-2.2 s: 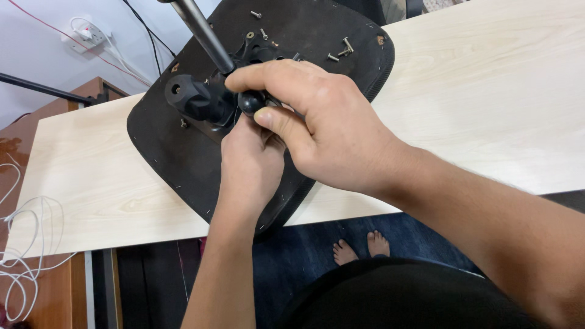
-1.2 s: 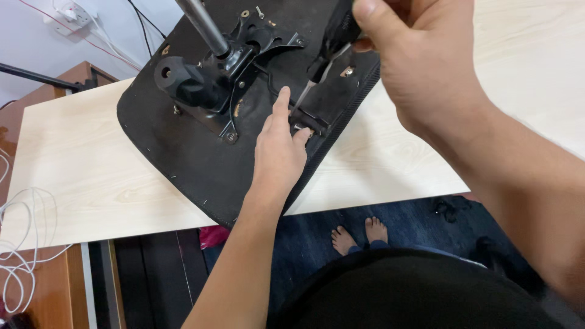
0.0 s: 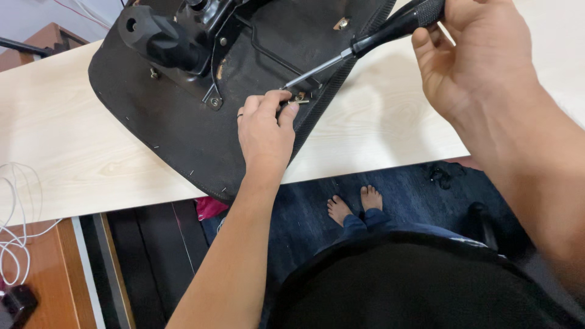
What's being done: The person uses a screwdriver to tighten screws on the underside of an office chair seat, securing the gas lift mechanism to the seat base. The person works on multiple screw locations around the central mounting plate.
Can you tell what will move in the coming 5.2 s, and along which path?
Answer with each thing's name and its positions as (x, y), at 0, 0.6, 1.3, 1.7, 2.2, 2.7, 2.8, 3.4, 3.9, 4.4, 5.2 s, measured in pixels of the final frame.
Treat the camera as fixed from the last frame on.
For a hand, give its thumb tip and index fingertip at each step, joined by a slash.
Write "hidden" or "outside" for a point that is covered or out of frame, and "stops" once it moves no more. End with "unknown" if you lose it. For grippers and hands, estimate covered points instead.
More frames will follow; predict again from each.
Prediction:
black-handled screwdriver: (364, 46) (377, 33) (394, 16) (390, 17) (385, 19) (379, 21) (372, 22) outside outside outside outside
silver screw: (300, 102) (269, 63) (299, 73) (273, 84) (273, 84) (273, 84) (273, 84) hidden hidden hidden hidden
left hand: (293, 107)/(288, 97) (311, 127)/(269, 89) (269, 164)/(270, 112) (247, 173)/(242, 117) (248, 172)/(243, 116) (249, 177)/(241, 121) (251, 173)/(240, 124) (311, 37)/(296, 19) (318, 49)/(309, 39) (324, 26)/(302, 11) (316, 20)/(290, 10)

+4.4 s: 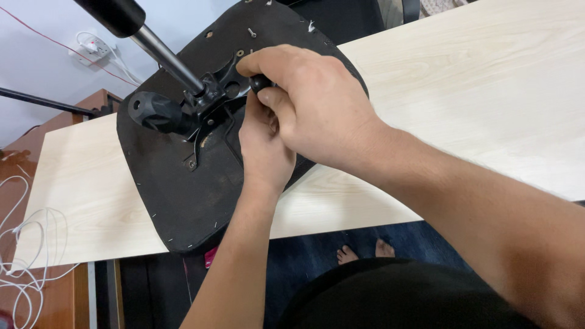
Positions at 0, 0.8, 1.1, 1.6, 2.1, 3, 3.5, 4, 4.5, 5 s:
black-handled screwdriver: (261, 85) (264, 83) (269, 80) (264, 91) (273, 80) (274, 80) (267, 81) (264, 80) (274, 75) (269, 85)
left hand: (297, 105)/(281, 92) (291, 99)/(271, 92) (291, 97)/(274, 82) (287, 105)/(274, 91) (285, 105)/(276, 85) (299, 103)/(282, 93) (289, 105)/(270, 94) (293, 97)/(272, 87) (288, 104)/(280, 85) (289, 104)/(277, 89)
right hand: (269, 89)/(248, 66) (258, 93)/(254, 69) (269, 86)/(254, 64) (270, 93)/(251, 75) (274, 92)/(258, 75) (269, 90)/(262, 70) (258, 97)/(256, 67) (267, 91)/(253, 64) (277, 82)/(259, 64) (275, 86)/(254, 74)

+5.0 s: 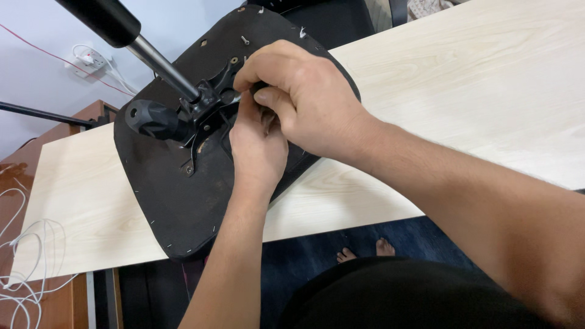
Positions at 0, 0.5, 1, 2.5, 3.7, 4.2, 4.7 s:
left hand: (280, 107)/(268, 93) (281, 105)/(267, 91) (282, 103)/(262, 96) (288, 107)/(283, 93) (278, 118)/(276, 115) (282, 113)/(276, 95) (285, 114)/(281, 101)
right hand: (265, 89)/(244, 78) (257, 90)/(244, 72) (254, 94)/(245, 69) (251, 99)/(247, 72) (252, 100)/(240, 73) (254, 97)/(244, 65) (259, 95)/(246, 71)

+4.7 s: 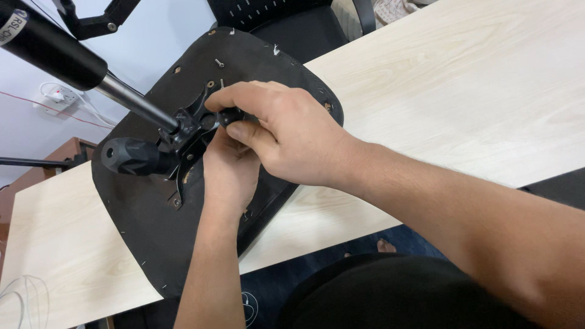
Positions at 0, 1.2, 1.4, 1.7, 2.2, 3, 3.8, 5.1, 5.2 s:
black-handled screwdriver: (230, 117) (236, 116) (239, 118) (235, 112) (243, 106) (238, 112) (232, 122) (238, 119) (244, 114)
left hand: (262, 138)/(256, 126) (261, 133)/(256, 128) (265, 133)/(253, 125) (263, 133)/(260, 133) (273, 133)/(264, 121) (266, 131)/(256, 123) (260, 137)/(251, 129) (266, 140)/(255, 132) (266, 139)/(257, 129)
right hand: (231, 129)/(214, 107) (231, 128)/(213, 105) (228, 130)/(215, 120) (240, 121)/(217, 104) (245, 110)/(225, 102) (237, 122)/(217, 103) (228, 130)/(212, 122) (227, 133)/(218, 123) (233, 123)/(219, 119)

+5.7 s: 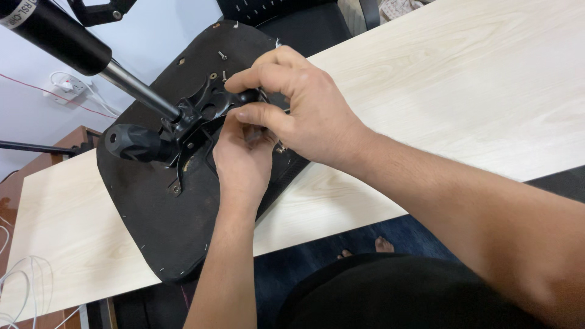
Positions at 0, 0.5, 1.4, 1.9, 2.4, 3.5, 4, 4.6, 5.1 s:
black-handled screwdriver: (250, 97) (246, 109) (240, 114) (240, 108) (244, 109) (248, 116) (246, 112) stops
left hand: (270, 128)/(260, 119) (270, 127)/(255, 121) (271, 121)/(262, 121) (269, 119)/(260, 117) (266, 119)/(254, 111) (262, 127)/(246, 112) (267, 122)/(251, 119) (269, 127)/(256, 121) (265, 126)/(252, 116)
right hand: (243, 112)/(234, 93) (238, 127)/(229, 100) (243, 123)/(222, 108) (245, 117)/(225, 99) (245, 122)/(229, 101) (242, 130)/(232, 114) (243, 125)/(231, 104) (240, 122)/(226, 110) (244, 122)/(227, 110)

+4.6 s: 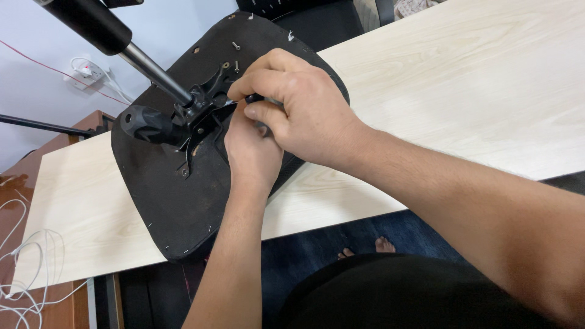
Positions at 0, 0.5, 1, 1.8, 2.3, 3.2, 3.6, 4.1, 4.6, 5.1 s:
right hand: (251, 105)/(238, 92) (255, 105)/(239, 92) (250, 112)/(239, 90) (254, 107)/(230, 91) (253, 115)/(232, 97) (255, 107)/(238, 86) (253, 116)/(237, 89) (259, 115)/(234, 93) (256, 114)/(238, 94) (253, 120)/(234, 96)

